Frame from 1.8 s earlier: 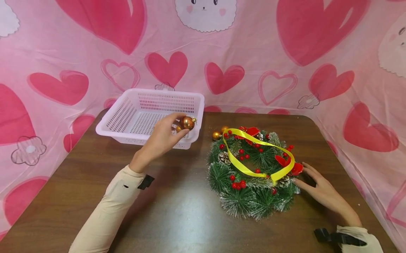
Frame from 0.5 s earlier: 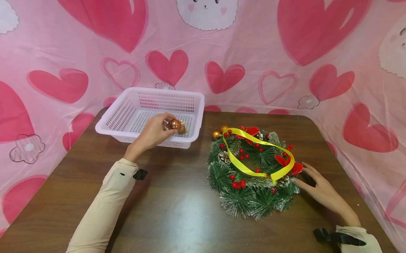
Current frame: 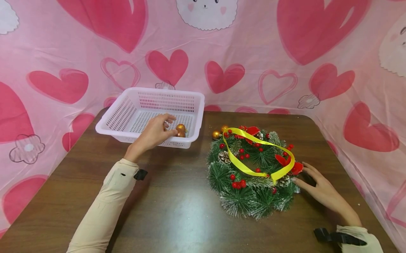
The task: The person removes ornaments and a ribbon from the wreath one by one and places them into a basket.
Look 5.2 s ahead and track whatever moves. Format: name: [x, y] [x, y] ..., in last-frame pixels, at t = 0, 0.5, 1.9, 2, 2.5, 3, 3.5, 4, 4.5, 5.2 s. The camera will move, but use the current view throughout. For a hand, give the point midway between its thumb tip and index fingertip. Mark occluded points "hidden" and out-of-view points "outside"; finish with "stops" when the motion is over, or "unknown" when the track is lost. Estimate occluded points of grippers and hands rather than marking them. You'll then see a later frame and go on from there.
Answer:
smooth gold ball ornament: [216, 135] [216, 135] [215, 144] [214, 143] [213, 149] [212, 147] [212, 147] [214, 146] [216, 145] [216, 142]
left hand: [175, 125] [181, 124] [217, 143] [217, 143] [214, 150] [214, 148] [215, 149] [218, 147] [219, 146] [219, 143]
right hand: [300, 175] [297, 173] [299, 161] [300, 161] [303, 164] stops

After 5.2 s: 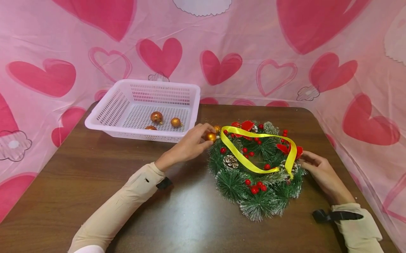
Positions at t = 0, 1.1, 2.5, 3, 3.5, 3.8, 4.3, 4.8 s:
smooth gold ball ornament: [211, 138] [209, 132] [192, 114] [181, 107] [173, 104] [169, 103] [165, 104] [162, 106]
left hand: [214, 138] [212, 134] [195, 114] [184, 107] [174, 101] [170, 101] [166, 102] [162, 105]

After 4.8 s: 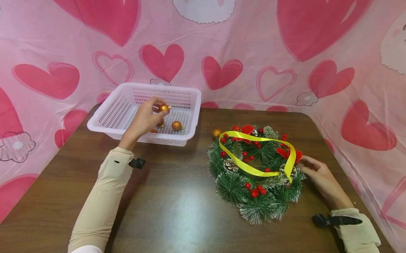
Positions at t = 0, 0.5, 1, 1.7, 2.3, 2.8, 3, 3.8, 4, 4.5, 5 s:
smooth gold ball ornament: [164, 109] [161, 110] [163, 130] hidden hidden hidden hidden hidden hidden hidden hidden
left hand: [164, 108] [161, 109] [162, 109] [171, 110] [190, 117] [212, 129] [218, 130] [220, 132] [220, 134] [218, 138] [218, 138]

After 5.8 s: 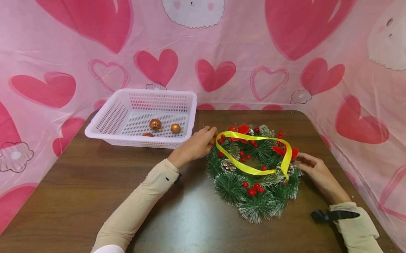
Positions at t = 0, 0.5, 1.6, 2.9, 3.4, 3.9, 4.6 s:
glittery gold ball ornament: [213, 140] [213, 137] [211, 131] [199, 117] [196, 114] [197, 113] [175, 117]
left hand: [215, 142] [214, 139] [213, 131] [202, 118] [199, 115] [200, 113] [175, 117]

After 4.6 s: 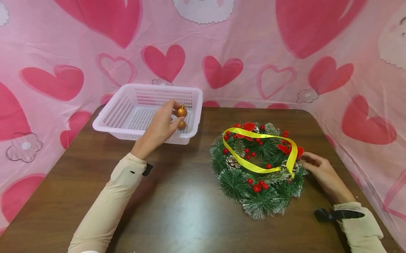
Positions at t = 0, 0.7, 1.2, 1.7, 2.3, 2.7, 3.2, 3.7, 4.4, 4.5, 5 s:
glittery gold ball ornament: [181, 112] [157, 111] [153, 113] [152, 115] [171, 126] stops
left hand: [181, 113] [157, 112] [152, 113] [151, 115] [151, 116] [155, 115] [174, 122] [209, 140] [236, 154] [236, 154] [230, 156]
right hand: [302, 160] [301, 160] [301, 160] [302, 160] [301, 160] [301, 160] [302, 157] [298, 140] [285, 139] [286, 139] [288, 142]

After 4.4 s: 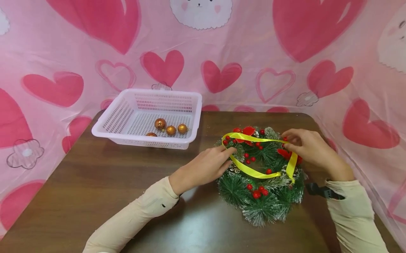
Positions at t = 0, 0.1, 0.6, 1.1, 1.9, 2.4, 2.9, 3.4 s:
yellow ribbon: [258, 140] [258, 140] [258, 139] [260, 133] [261, 130] [259, 125] [251, 122] [228, 112]
left hand: [235, 158] [235, 159] [229, 161] [224, 157] [213, 144] [210, 135] [205, 127] [181, 113]
right hand: [284, 143] [286, 142] [288, 146] [298, 132] [311, 123] [308, 121] [298, 110] [270, 96]

